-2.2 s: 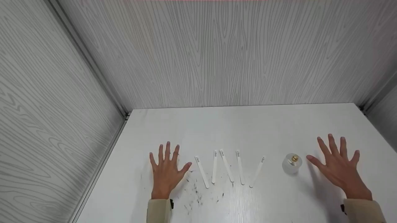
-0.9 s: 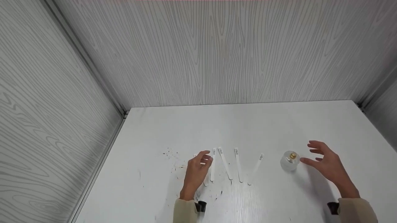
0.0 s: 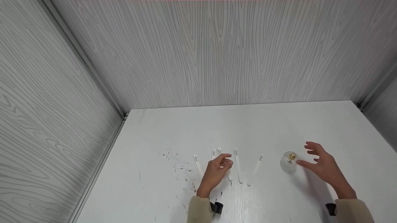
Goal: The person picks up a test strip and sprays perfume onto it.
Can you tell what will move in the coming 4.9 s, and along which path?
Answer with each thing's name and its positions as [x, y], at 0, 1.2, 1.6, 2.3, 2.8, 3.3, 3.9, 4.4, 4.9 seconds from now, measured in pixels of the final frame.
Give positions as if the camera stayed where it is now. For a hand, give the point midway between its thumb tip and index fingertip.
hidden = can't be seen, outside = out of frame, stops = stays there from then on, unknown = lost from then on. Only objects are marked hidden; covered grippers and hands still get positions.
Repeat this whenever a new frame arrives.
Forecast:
white paper test strip: [256, 170] [256, 170] [256, 170] [256, 170] [256, 170] [256, 170] [257, 169] [257, 160] [251, 152]
left hand: [229, 156] [244, 161] [247, 162] [248, 167] [249, 172] [247, 173] [248, 171] [250, 164] [246, 156]
right hand: [298, 148] [294, 146] [295, 145] [294, 146] [292, 147] [292, 148] [292, 148] stops

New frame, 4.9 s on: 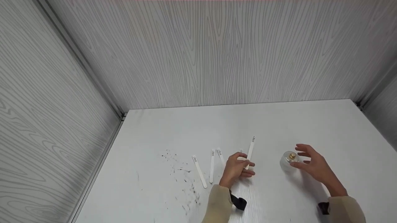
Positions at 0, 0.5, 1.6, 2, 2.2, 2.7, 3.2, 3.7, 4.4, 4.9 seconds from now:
glass perfume bottle with gold sprayer: [289, 161] [289, 161] [290, 160] [290, 160] [290, 160] [290, 159] [293, 155] [297, 152] stops
right hand: [290, 150] [287, 151] [283, 154] [284, 156] [284, 156] [283, 154] [287, 149] [292, 142] [289, 143] [287, 143]

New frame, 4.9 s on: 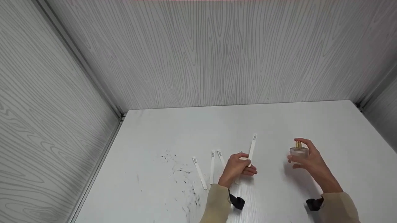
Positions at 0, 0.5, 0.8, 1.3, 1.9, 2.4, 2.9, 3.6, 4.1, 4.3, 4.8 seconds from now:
white paper test strip: [252, 150] [252, 149] [255, 151] [256, 152] stops
left hand: [248, 156] [249, 156] [250, 156] [252, 158] stops

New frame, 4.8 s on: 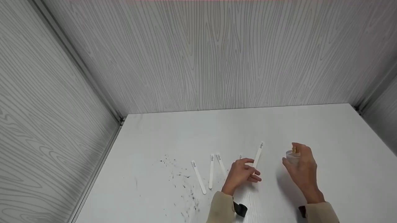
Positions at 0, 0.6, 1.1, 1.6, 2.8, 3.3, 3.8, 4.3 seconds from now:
white paper test strip: [257, 158] [258, 156] [260, 158] [260, 158] [263, 159] [263, 152] [269, 145] [273, 143]
glass perfume bottle with gold sprayer: [293, 157] [297, 158] [293, 158] [293, 158] [298, 158] [300, 158] stops
left hand: [253, 162] [254, 162] [255, 163] [255, 162] [258, 165] [258, 158] [264, 153] [269, 149]
right hand: [286, 148] [290, 148] [285, 149] [286, 150] [292, 150] [293, 149] stops

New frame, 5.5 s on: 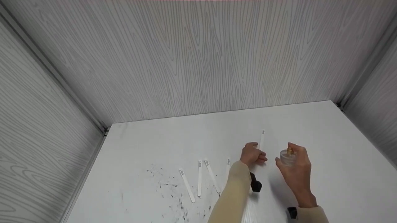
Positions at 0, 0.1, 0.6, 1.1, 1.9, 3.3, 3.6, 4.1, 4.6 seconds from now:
left hand: [257, 145] [256, 145] [254, 146] [244, 150] [233, 156] [220, 168] [220, 169] stops

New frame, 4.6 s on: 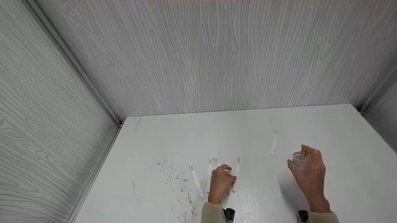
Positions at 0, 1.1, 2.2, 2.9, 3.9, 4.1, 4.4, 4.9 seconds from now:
white paper test strip: [237, 173] [236, 173] [247, 157] [247, 158] [249, 156] [248, 156] [248, 155] [253, 157]
glass perfume bottle with gold sprayer: [301, 160] [301, 160] [301, 161] [295, 161] [294, 163] stops
left hand: [231, 170] [229, 171] [243, 165] [250, 168] [252, 166] [252, 166] [253, 166] [257, 168]
right hand: [295, 151] [294, 152] [294, 152] [288, 153] [287, 154] stops

